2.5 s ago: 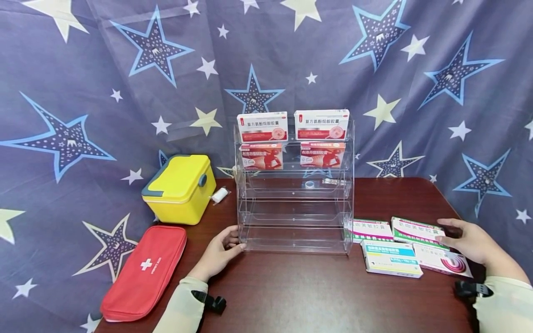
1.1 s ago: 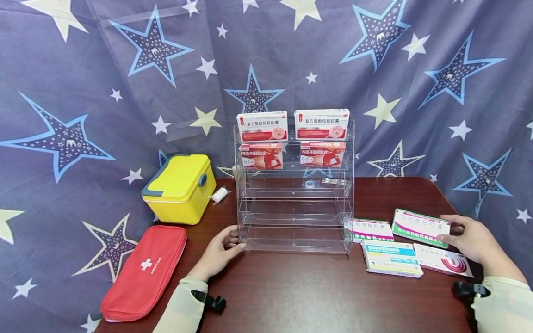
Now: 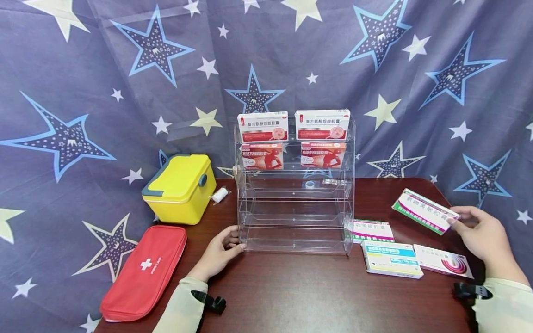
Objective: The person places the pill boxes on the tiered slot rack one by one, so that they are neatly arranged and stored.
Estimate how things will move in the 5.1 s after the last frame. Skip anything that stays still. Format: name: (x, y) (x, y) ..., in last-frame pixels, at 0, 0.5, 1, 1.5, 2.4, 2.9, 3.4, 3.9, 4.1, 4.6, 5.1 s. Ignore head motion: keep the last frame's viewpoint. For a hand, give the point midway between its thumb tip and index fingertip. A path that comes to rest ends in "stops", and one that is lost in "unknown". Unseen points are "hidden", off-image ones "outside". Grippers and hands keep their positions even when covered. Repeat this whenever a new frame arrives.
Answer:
white medicine box with green and magenta stripes: (426, 212) (397, 168) (297, 174) (271, 179) (265, 185) stops
right hand: (443, 213) (422, 176) (314, 170) (286, 174) (280, 178) (280, 178) (331, 178) (385, 207) (380, 218) (375, 227) (376, 229)

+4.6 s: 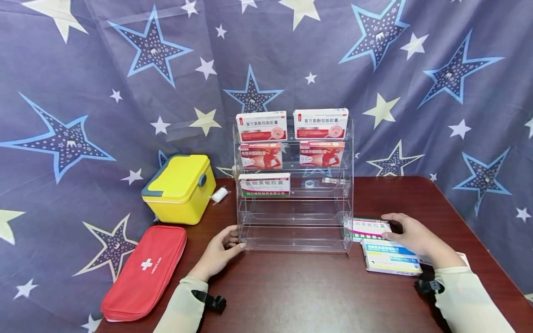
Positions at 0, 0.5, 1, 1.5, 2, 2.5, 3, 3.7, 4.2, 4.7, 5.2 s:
white medicine box with green and magenta stripes: (368, 229) (369, 229) (375, 226) (380, 222) (383, 218) (412, 165) (356, 152) (331, 163) (322, 176) (319, 182) (319, 183)
right hand: (375, 226) (375, 228) (380, 225) (390, 220) (394, 217) (429, 175) (381, 158) (348, 167) (339, 169) (335, 174) (335, 175)

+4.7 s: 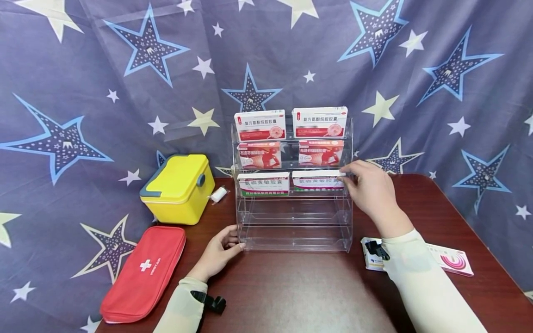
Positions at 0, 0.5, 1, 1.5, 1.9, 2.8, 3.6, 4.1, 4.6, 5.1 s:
white medicine box with red swirl: (450, 259) (450, 259) (450, 259) (450, 259) (450, 259) (446, 261) (445, 248) (442, 243) (440, 237) (441, 206)
right hand: (334, 173) (334, 174) (335, 174) (343, 174) (396, 202) (446, 255) (452, 239) (451, 236) (450, 232) (452, 208)

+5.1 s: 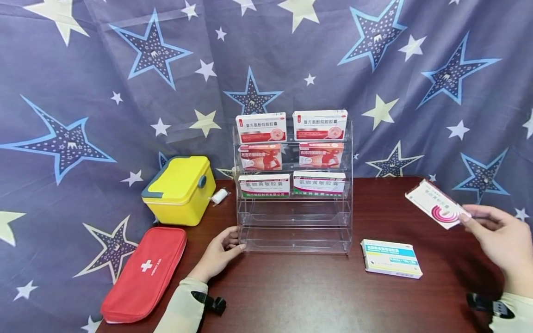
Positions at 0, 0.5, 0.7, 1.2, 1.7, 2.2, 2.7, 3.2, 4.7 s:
white medicine box with red swirl: (437, 204) (347, 188) (307, 201) (273, 208) (267, 213) stops
right hand: (451, 210) (365, 188) (324, 195) (283, 203) (276, 208) (275, 210) (274, 211) (278, 211) (397, 255)

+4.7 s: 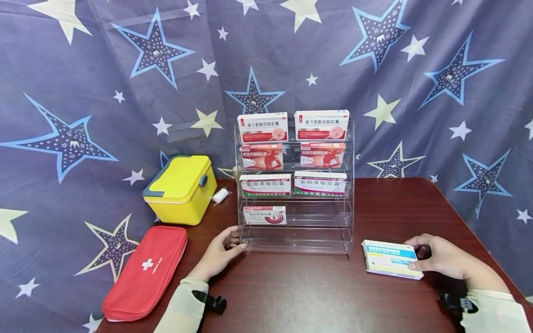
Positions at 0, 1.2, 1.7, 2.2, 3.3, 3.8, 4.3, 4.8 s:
white, blue and yellow medicine box: (392, 259) (395, 257) (397, 247) (403, 198) (322, 202) (318, 208) (320, 210) hidden
right hand: (399, 256) (403, 248) (410, 237) (426, 199) (336, 197) (331, 202) (333, 205) unknown

